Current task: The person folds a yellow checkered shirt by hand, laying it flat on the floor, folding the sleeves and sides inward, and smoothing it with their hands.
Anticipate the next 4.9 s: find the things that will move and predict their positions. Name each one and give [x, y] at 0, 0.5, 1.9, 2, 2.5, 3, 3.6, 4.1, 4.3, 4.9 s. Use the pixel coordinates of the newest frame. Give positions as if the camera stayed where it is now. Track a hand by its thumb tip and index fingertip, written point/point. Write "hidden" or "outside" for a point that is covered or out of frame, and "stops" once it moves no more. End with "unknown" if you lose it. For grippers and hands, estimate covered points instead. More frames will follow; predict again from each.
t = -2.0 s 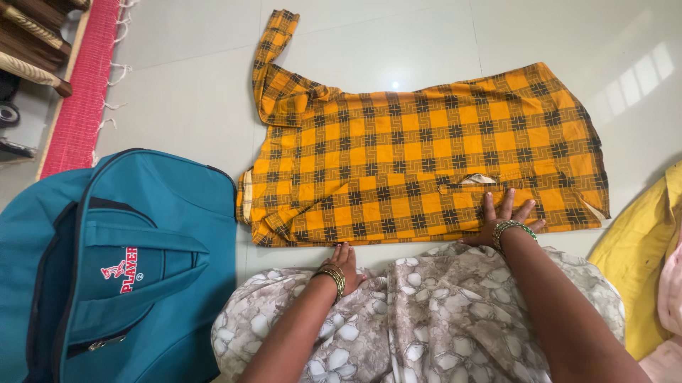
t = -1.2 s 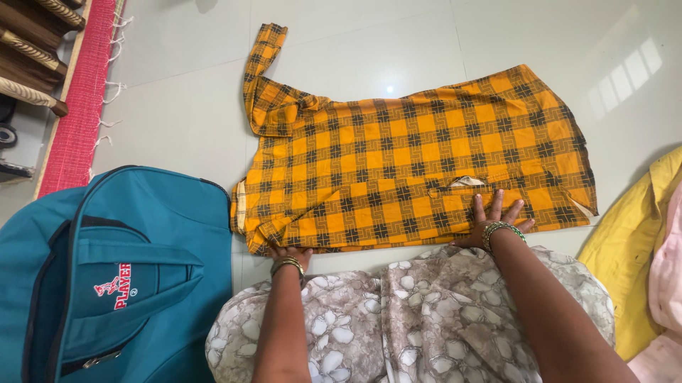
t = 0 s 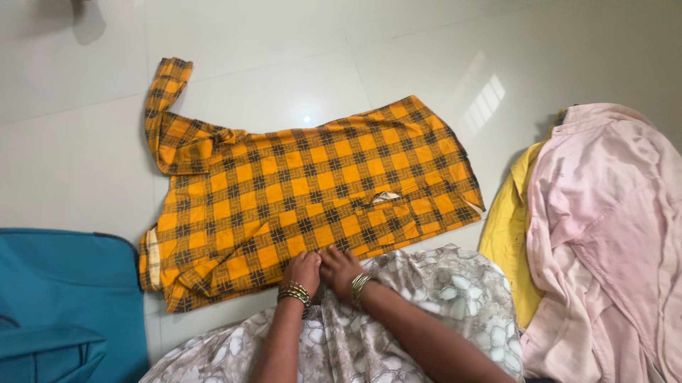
yellow checkered shirt: [311, 198] [307, 194] [304, 185] [309, 180] [322, 174] [320, 177] [327, 188] [327, 197] [326, 196] [322, 204]
left hand: [319, 260]/[317, 262] [274, 256]/[261, 257] [332, 244]/[318, 222] [333, 243]/[320, 220] [338, 246]/[324, 224] [337, 244]/[324, 222] [317, 249]/[292, 233] [305, 235]/[282, 218] [271, 235]/[248, 226] [220, 180]/[206, 166]
right hand: [332, 278]/[319, 256] [374, 244]/[387, 222] [418, 197]/[427, 175] [427, 184]/[440, 165] [390, 154]/[396, 132] [390, 175]/[390, 153] [417, 216]/[423, 182] [378, 245]/[398, 200] [380, 248]/[398, 201] [384, 264]/[394, 206]

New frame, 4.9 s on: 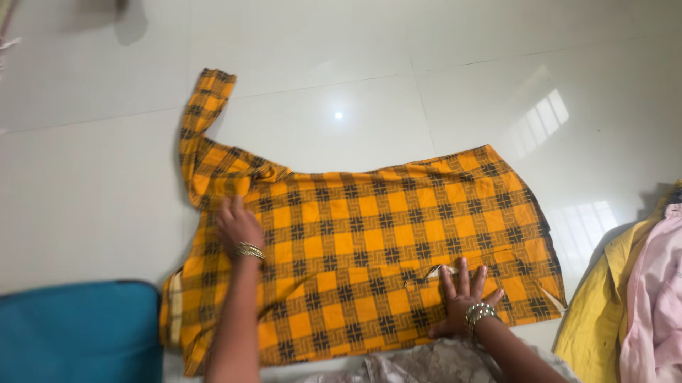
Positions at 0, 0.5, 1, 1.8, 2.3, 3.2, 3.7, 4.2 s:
yellow checkered shirt: [362, 255] [354, 255] [354, 260] [376, 265] [378, 264] [378, 291] [354, 289] [346, 278]
left hand: [249, 211]/[236, 195] [206, 173]/[210, 158] [193, 205]/[187, 197] [195, 284]/[201, 270] [204, 276]/[205, 258] [232, 303]/[221, 295] [231, 279]/[236, 260] [227, 268]/[229, 262]
right hand: [429, 338]/[443, 266] [423, 337]/[435, 268] [426, 339]/[440, 268] [444, 273]/[455, 244] [463, 145]/[473, 143] [518, 245]/[548, 232] [514, 236]/[539, 216] [508, 225]/[530, 211]

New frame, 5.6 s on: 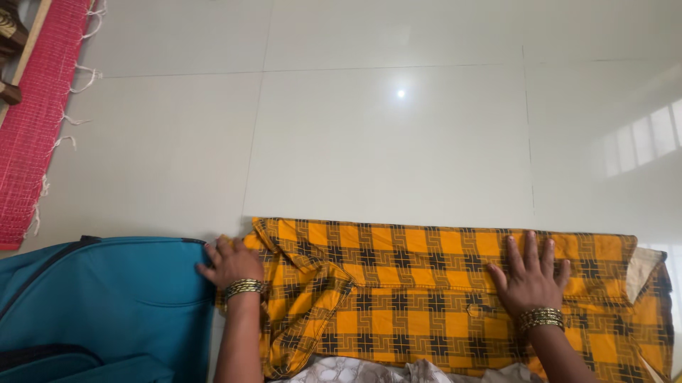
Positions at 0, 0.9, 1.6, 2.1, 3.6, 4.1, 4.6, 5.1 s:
yellow checkered shirt: [437, 298] [430, 298] [434, 294] [426, 296] [400, 269] [408, 266] [407, 267] [429, 278]
left hand: [255, 251]/[235, 238] [261, 232]/[246, 218] [368, 235]/[339, 214] [274, 212]/[252, 196] [309, 217]/[282, 201] [377, 234]/[360, 209] [324, 221]/[299, 199] [312, 213]/[285, 192]
right hand: [491, 265]/[511, 236] [493, 264]/[508, 236] [495, 264]/[510, 236] [491, 263]/[508, 234] [563, 233]/[578, 221] [395, 239]/[397, 212] [545, 222]/[563, 201] [588, 219]/[612, 202]

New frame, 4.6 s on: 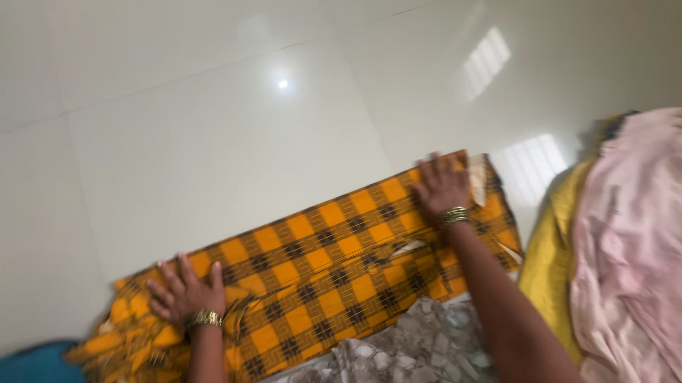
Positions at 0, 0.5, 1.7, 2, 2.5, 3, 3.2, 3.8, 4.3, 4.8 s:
yellow checkered shirt: [314, 274] [337, 277] [341, 277] [303, 274] [306, 271] [314, 274] [323, 278] [324, 279] [356, 276] [338, 294]
left hand: [215, 264]/[176, 253] [197, 262]/[156, 253] [222, 280]/[187, 271] [257, 249]/[223, 238] [220, 253]/[178, 245] [209, 252]/[166, 244] [199, 264]/[161, 256] [310, 320]/[283, 294] [305, 367]/[260, 354] outside
right hand: [415, 182]/[423, 158] [444, 168]/[457, 145] [360, 236]/[374, 206] [279, 254]/[276, 224] [412, 176]/[423, 152] [433, 169]/[448, 144] [464, 170]/[487, 150] [383, 283]/[390, 246] [416, 287]/[428, 252] [364, 298]/[373, 265]

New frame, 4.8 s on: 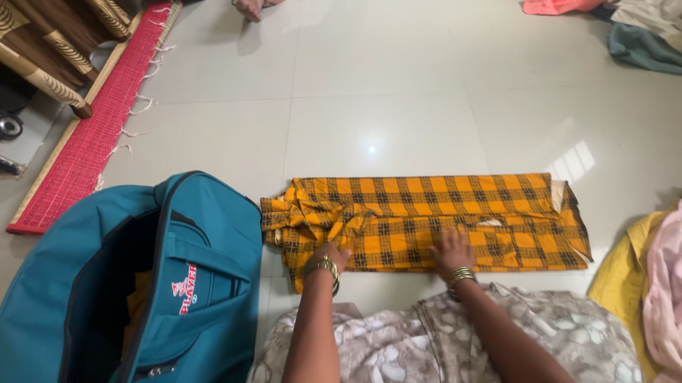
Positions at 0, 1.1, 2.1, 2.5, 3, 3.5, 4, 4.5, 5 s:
yellow checkered shirt: [421, 223] [394, 226] [390, 226] [392, 224] [402, 224] [427, 223] [425, 229] [428, 220] [425, 215]
left hand: [349, 251]/[335, 248] [339, 238]/[333, 233] [345, 222]/[337, 204] [351, 233]/[344, 215] [351, 233]/[343, 215] [309, 233]/[284, 221] [285, 246]/[274, 248] [415, 279]/[424, 279] [413, 242]/[397, 226]
right hand: [431, 248]/[443, 230] [296, 206]/[294, 188] [382, 214]/[383, 197] [433, 199]/[440, 184] [514, 204]/[533, 195] [459, 246]/[473, 223] [429, 269]/[432, 246] [432, 234]/[424, 234] [409, 265]/[406, 237]

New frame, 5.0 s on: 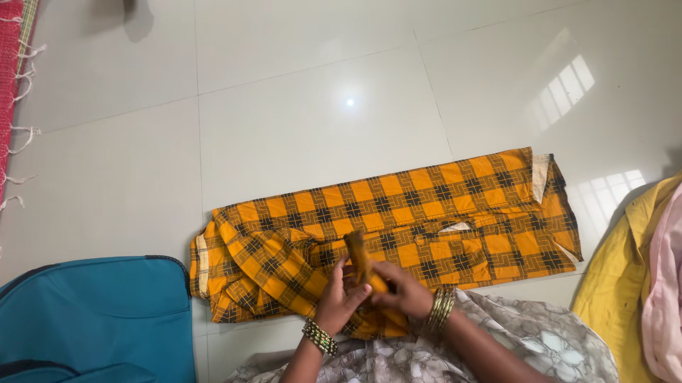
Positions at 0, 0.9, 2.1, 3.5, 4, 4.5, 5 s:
yellow checkered shirt: [386, 234] [385, 231] [383, 229] [352, 301] [360, 294] [359, 304] [366, 278]
left hand: [368, 286]/[351, 256] [341, 266]/[329, 245] [352, 285]/[348, 264] outside outside outside [253, 355]/[244, 315]
right hand: [374, 302]/[366, 264] [516, 214]/[515, 208] [557, 238]/[557, 221] outside outside [427, 379]/[441, 333] [477, 279]/[499, 251]

